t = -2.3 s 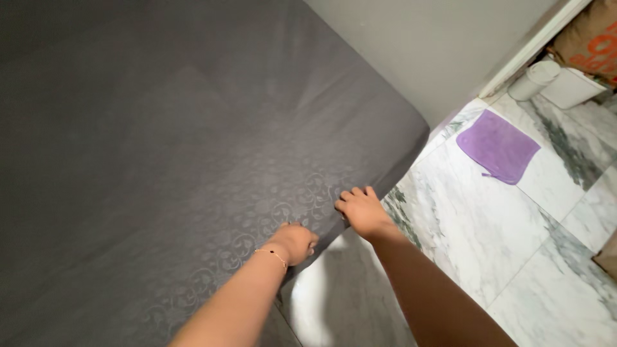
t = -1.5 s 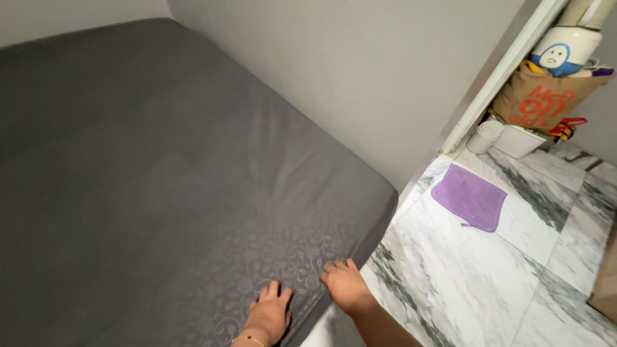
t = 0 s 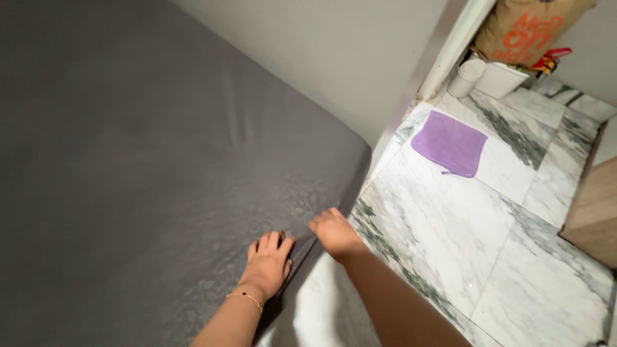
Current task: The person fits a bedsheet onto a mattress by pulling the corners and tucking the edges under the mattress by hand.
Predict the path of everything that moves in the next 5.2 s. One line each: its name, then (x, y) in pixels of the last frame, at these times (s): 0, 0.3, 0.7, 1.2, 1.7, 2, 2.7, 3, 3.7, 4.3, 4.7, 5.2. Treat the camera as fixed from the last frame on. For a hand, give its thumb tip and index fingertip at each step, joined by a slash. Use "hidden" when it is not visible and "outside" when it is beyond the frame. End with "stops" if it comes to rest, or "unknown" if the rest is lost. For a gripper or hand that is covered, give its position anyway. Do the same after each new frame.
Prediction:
dark gray floral bedsheet: (159, 173) (174, 170) (184, 167) (219, 166) (223, 157) (225, 156) (231, 167) (234, 171) (216, 186) (203, 213) (194, 237) (204, 236)
left hand: (289, 262)/(294, 238) (289, 260)/(301, 228) (295, 259)/(311, 219) (319, 229)/(331, 192) (317, 231)/(327, 195) (319, 205)/(325, 184) (325, 192)/(338, 176) (325, 191)/(340, 175) (327, 219)/(339, 196) (285, 321)/(291, 298) (282, 325)/(277, 302) (286, 307)/(288, 298)
right hand: (323, 232)/(315, 229) (319, 233)/(317, 233) (335, 196)/(337, 205) (331, 199)/(333, 206) (341, 194)/(345, 197) (338, 200)/(337, 204) (351, 211)/(357, 208) (360, 218)/(365, 220) (356, 219)/(350, 218) (328, 254)/(334, 255) (321, 249)/(326, 245) (319, 238)/(315, 242)

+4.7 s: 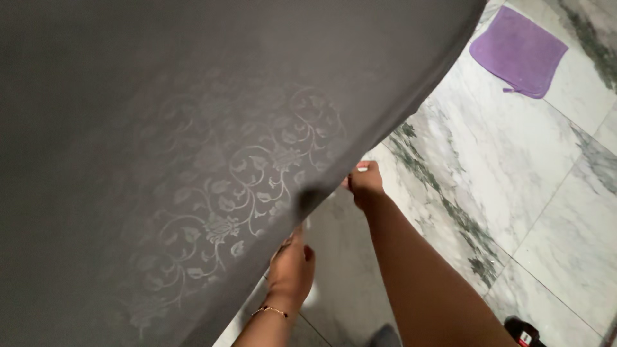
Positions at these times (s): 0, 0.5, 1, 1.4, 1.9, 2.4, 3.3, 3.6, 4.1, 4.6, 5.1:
dark gray floral bedsheet: (188, 140) (202, 140) (213, 149) (227, 141) (218, 142) (216, 145) (191, 159) (189, 156) (205, 157) (192, 172) (203, 172)
left hand: (305, 254)/(297, 228) (308, 235)/(309, 224) (278, 212)/(288, 198) (277, 213)/(287, 194) (259, 221)/(262, 199) (262, 228)/(269, 203) (277, 273)/(281, 270) (289, 282)/(294, 274) (288, 269)/(306, 277) (263, 226)/(275, 209) (254, 230)/(266, 208)
right hand: (350, 171)/(357, 166) (354, 155)/(350, 159) (362, 154)/(363, 146) (394, 120)/(378, 120) (409, 99)/(381, 96) (427, 99)/(403, 92) (349, 176)/(339, 180) (379, 184)/(360, 179) (370, 196)/(379, 200) (348, 158)/(335, 158) (335, 161)/(329, 155)

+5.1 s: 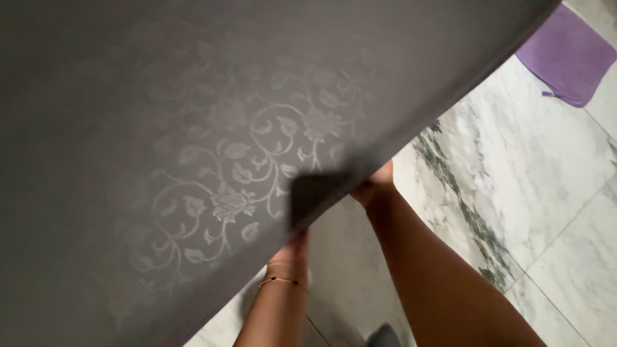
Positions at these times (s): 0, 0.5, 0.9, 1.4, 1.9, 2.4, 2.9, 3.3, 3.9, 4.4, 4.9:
dark gray floral bedsheet: (207, 140) (215, 123) (242, 102) (243, 75) (251, 68) (255, 66) (233, 93) (200, 110) (172, 149) (159, 160) (172, 158)
left hand: (257, 210)/(272, 188) (261, 210)/(274, 189) (286, 192)/(300, 172) (322, 170)/(340, 155) (322, 156)/(337, 138) (335, 135)/(349, 119) (293, 195)/(306, 181) (251, 255)/(258, 243) (245, 236)/(251, 230) (226, 242)/(232, 233) (209, 243)/(216, 230)
right hand: (354, 145)/(348, 138) (397, 117)/(382, 106) (428, 91)/(407, 80) (434, 57)/(418, 45) (438, 71)/(436, 69) (473, 45)/(454, 34) (443, 100)/(429, 98) (317, 198)/(307, 197) (296, 220)/(296, 211) (320, 196)/(305, 189) (323, 190)/(306, 190)

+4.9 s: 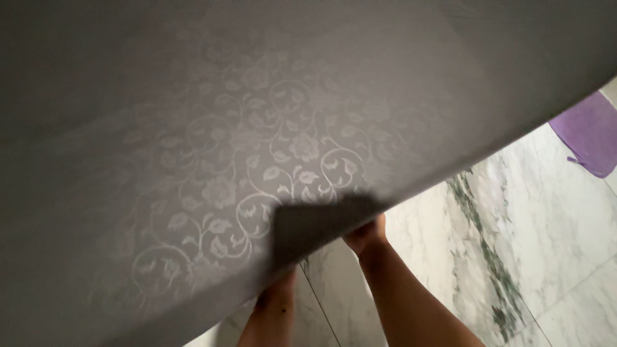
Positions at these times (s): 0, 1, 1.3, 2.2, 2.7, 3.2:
dark gray floral bedsheet: (251, 140) (216, 140) (189, 160) (165, 178) (168, 167) (157, 173)
left hand: (263, 220)/(271, 210) (176, 318)/(188, 305) (166, 290)/(180, 272) (151, 285)/(168, 261) outside/(132, 345) outside/(142, 329)
right hand: (369, 196)/(354, 193) (270, 256)/(263, 253) (273, 256)/(273, 248) (263, 238)/(246, 234) (296, 252)/(287, 251) (242, 276)/(238, 275)

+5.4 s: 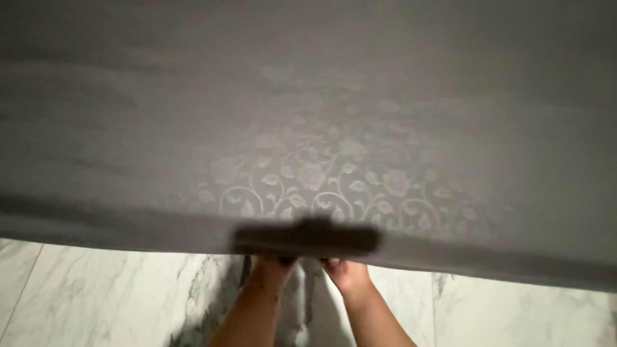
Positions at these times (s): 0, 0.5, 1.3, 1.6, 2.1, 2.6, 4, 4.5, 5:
dark gray floral bedsheet: (313, 130) (335, 125) (329, 152) (325, 162) (330, 167) (336, 166) (240, 118) (259, 146) (261, 161)
left hand: (264, 220)/(280, 212) (259, 232)/(278, 228) (259, 242)/(282, 235) (254, 238)/(281, 223) (269, 234)/(296, 224) (268, 234)/(291, 226) (189, 242)/(197, 238) (205, 231)/(208, 239) (195, 229)/(210, 224)
right hand: (335, 239)/(334, 236) (346, 247)/(339, 247) (368, 250)/(356, 236) (373, 247)/(360, 232) (368, 237)/(358, 228) (348, 254)/(352, 243) (252, 242)/(246, 239) (251, 241)/(248, 242) (278, 233)/(261, 215)

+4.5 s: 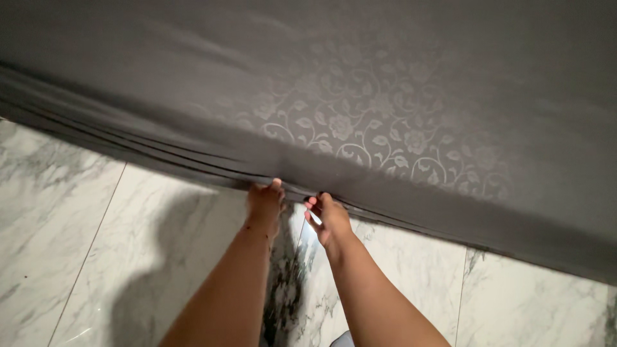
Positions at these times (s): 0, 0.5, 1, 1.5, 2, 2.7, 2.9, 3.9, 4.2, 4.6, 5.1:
dark gray floral bedsheet: (342, 108) (343, 123) (345, 120) (352, 120) (346, 122) (345, 117) (346, 114) (351, 105) (334, 64) stops
left hand: (279, 182)/(281, 189) (273, 178)/(287, 176) (271, 173)/(283, 161) (255, 184)/(249, 178) (268, 170)/(274, 171) (261, 171)/(280, 158) (261, 172)/(279, 159) (248, 183)/(238, 183) (206, 192)/(163, 171) (172, 194)/(116, 110) unknown
right hand: (321, 197)/(319, 198) (355, 194)/(340, 175) (359, 188)/(341, 171) (331, 201)/(328, 198) (335, 182)/(328, 179) (364, 186)/(356, 177) (366, 187)/(360, 179) (331, 214)/(326, 211) (281, 199)/(266, 196) (324, 135)/(298, 122) unknown

